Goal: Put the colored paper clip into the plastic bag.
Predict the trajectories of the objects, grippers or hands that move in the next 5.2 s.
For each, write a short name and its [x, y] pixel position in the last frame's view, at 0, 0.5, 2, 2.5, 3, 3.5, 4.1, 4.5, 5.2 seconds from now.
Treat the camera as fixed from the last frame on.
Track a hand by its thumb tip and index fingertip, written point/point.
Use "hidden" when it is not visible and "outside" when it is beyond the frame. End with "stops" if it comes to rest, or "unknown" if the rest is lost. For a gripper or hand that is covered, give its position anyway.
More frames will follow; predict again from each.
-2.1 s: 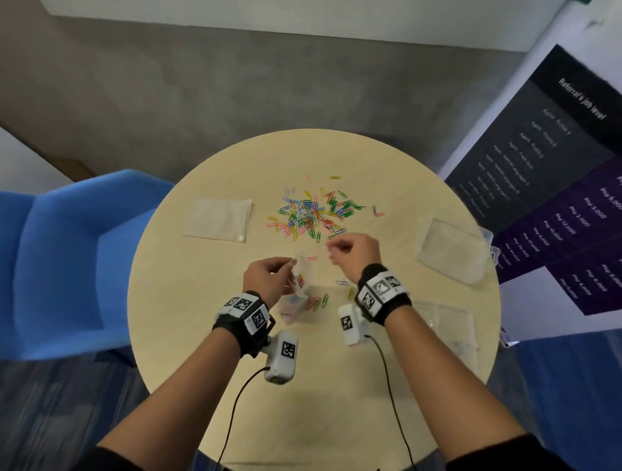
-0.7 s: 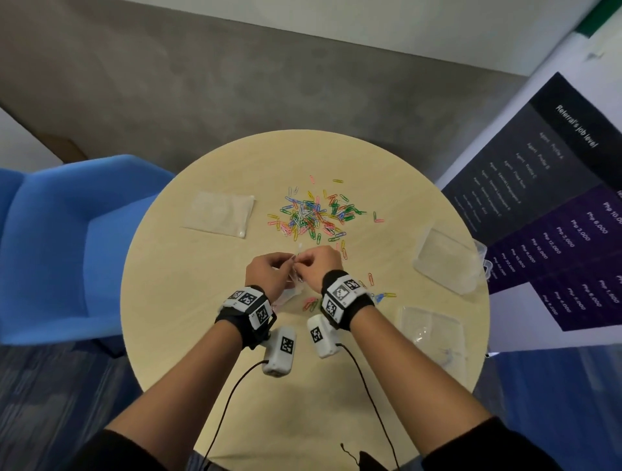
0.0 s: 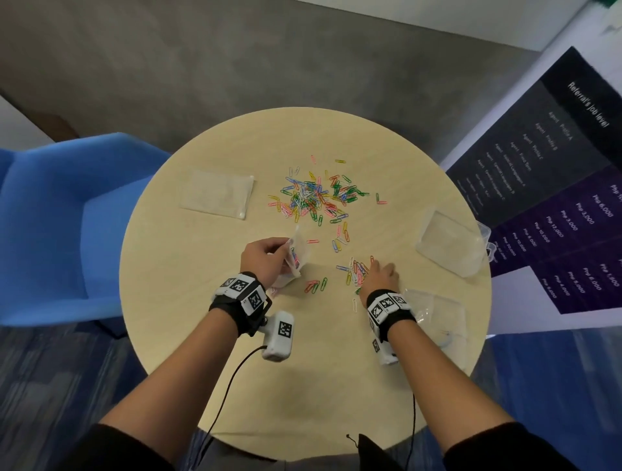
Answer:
small clear plastic bag: [293, 260] [283, 265] [285, 273] [276, 267] [279, 269] [281, 272] [281, 271] [286, 272] [266, 272]
left hand: [289, 244]/[295, 245] [277, 249]/[282, 249] [287, 250]/[292, 246] [266, 249]/[270, 245] [267, 250]/[273, 247] [272, 259]/[276, 255] [275, 255]/[280, 253] [286, 250]/[291, 249] [251, 254]/[257, 251]
right hand: [365, 288]/[378, 265] [337, 299]/[370, 268] [293, 260]/[280, 254] [343, 251]/[332, 226] [333, 280]/[370, 247] [305, 281]/[315, 256] [331, 257]/[331, 253] [298, 256]/[297, 251] [285, 259]/[284, 233]

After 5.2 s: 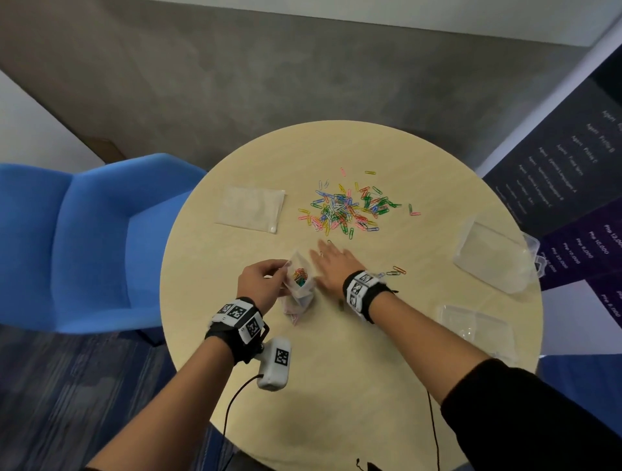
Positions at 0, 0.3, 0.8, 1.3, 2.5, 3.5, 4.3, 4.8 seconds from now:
small clear plastic bag: [298, 287] [294, 287] [295, 287] [293, 286] [315, 283] [283, 275] [318, 263] [321, 268]
left hand: [283, 269]/[289, 266] [279, 270]/[284, 267] [283, 270]/[287, 267] [281, 270]/[286, 267] [315, 261]/[317, 261] [277, 254]/[283, 253] [315, 246]/[318, 248] [319, 240]/[321, 243]
right hand: [316, 273]/[315, 247] [349, 293]/[353, 268] [356, 287]/[370, 271] [348, 289]/[351, 276] [326, 269]/[324, 264] [314, 250]/[311, 226] [348, 239]/[344, 235] [331, 251]/[323, 245]

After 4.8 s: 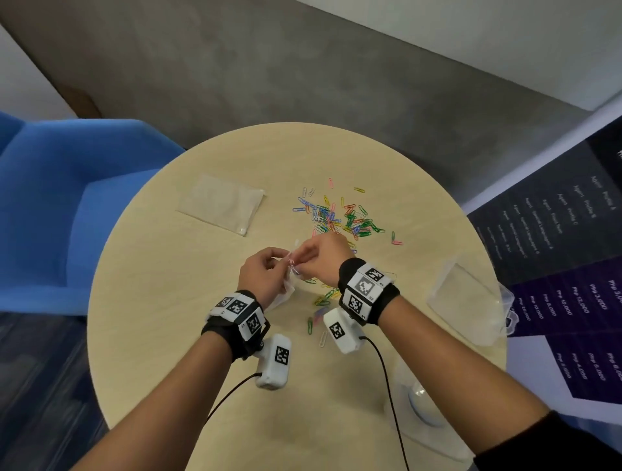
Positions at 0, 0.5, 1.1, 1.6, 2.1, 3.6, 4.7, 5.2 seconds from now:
small clear plastic bag: [286, 286] [276, 280] [261, 294] [275, 286] [275, 288] [258, 280] [271, 282] [281, 285]
colored paper clips: [338, 220] [338, 220] [338, 220] [338, 262] [291, 248] [327, 263] stops
left hand: [289, 255]/[291, 258] [273, 252]/[275, 255] [258, 265]/[265, 268] [282, 254]/[286, 258] [282, 249]/[287, 250] [255, 252]/[263, 249] [274, 245]/[284, 247] [283, 255]/[287, 259]
right hand: [300, 270]/[293, 262] [341, 223]/[339, 215] [348, 244]/[345, 244] [343, 252]/[339, 249] [290, 254]/[288, 259] [308, 236]/[308, 218] [282, 264]/[275, 255] [296, 268]/[284, 265]

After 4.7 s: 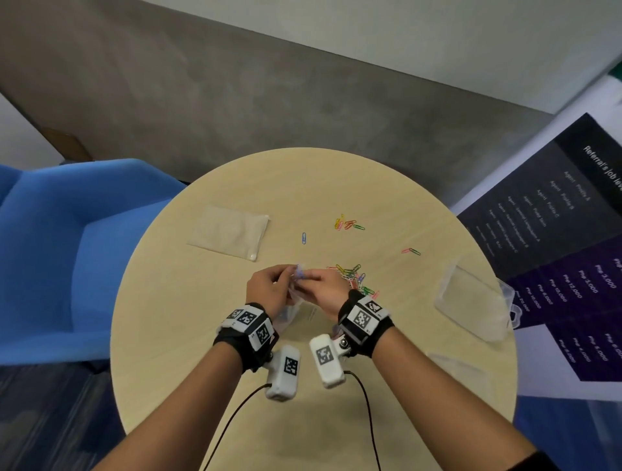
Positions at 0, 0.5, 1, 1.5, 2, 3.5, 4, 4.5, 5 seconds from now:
small clear plastic bag: [291, 304] [300, 306] [280, 303] [274, 308] [285, 308] [305, 305] [310, 307] [310, 317] [309, 327]
colored paper clips: [352, 278] [352, 278] [352, 278] [352, 278] [351, 306] [351, 310] [342, 315] [340, 331] [324, 326]
left hand: [290, 268]/[298, 269] [299, 277]/[302, 280] [277, 273]/[280, 277] [271, 282]/[273, 283] [283, 284]/[284, 286] [301, 287]/[305, 289] [303, 289]/[307, 291] [307, 305]/[307, 306] [310, 309]/[314, 308]
right hand: [298, 285]/[290, 277] [312, 288]/[300, 286] [375, 233]/[398, 231] [294, 247]/[297, 228] [343, 301]/[327, 289] [348, 238]/[342, 224] [339, 301]/[347, 275] [355, 323]/[351, 320] [320, 316]/[318, 309]

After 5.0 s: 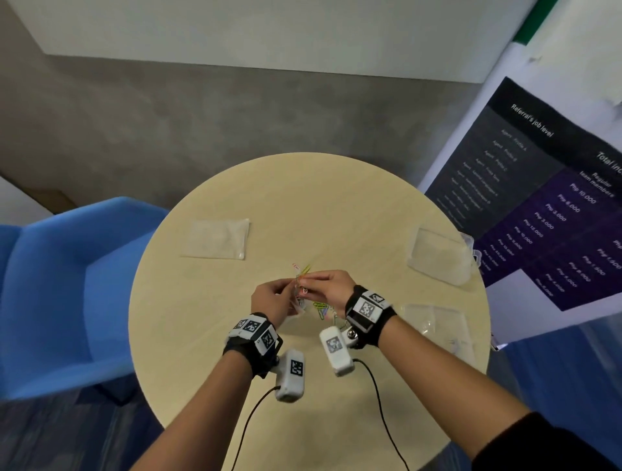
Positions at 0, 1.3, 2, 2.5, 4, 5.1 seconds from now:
small clear plastic bag: [296, 299] [281, 306] [287, 304] [289, 306] [248, 302] [278, 308]
colored paper clips: [300, 285] [332, 308] [318, 299] [292, 281] [248, 294] [277, 308]
left hand: [293, 283]/[298, 283] [276, 287]/[278, 286] [284, 287]/[286, 287] [287, 285]/[289, 285] [240, 284]/[245, 282] [274, 295]/[277, 294]
right hand: [302, 285]/[299, 280] [336, 308]/[347, 281] [322, 303]/[327, 302] [300, 285]/[297, 283] [329, 303]/[326, 282] [281, 305]/[278, 298]

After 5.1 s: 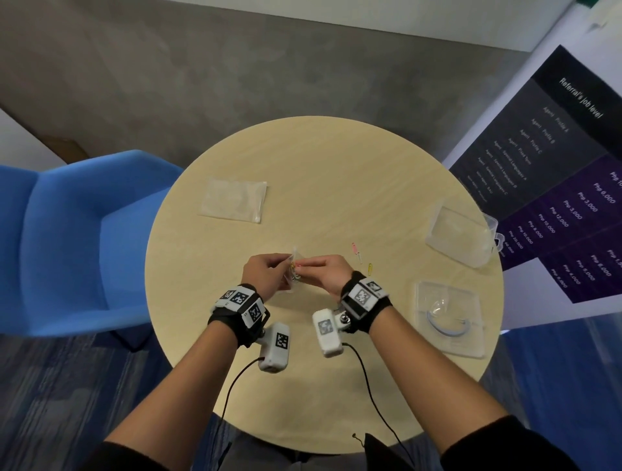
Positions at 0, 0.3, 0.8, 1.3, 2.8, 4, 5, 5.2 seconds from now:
small clear plastic bag: [294, 273] [282, 273] [276, 270] [285, 275] [301, 286] [293, 284] [298, 285] [300, 285]
colored paper clips: [295, 272] [287, 265] [279, 263] [288, 271] [300, 285] [294, 283] [298, 285] [300, 285]
left hand: [291, 260]/[293, 259] [281, 254]/[284, 253] [271, 252]/[277, 250] [283, 258]/[287, 256] [297, 271]/[300, 271] [284, 272]/[290, 268] [291, 273]/[296, 270] [291, 273]/[297, 269]
right hand: [297, 270]/[294, 264] [298, 256]/[287, 251] [318, 333]/[311, 300] [345, 264]/[352, 244] [351, 284]/[352, 277] [326, 297]/[332, 272] [349, 275]/[350, 273] [329, 264]/[328, 260]

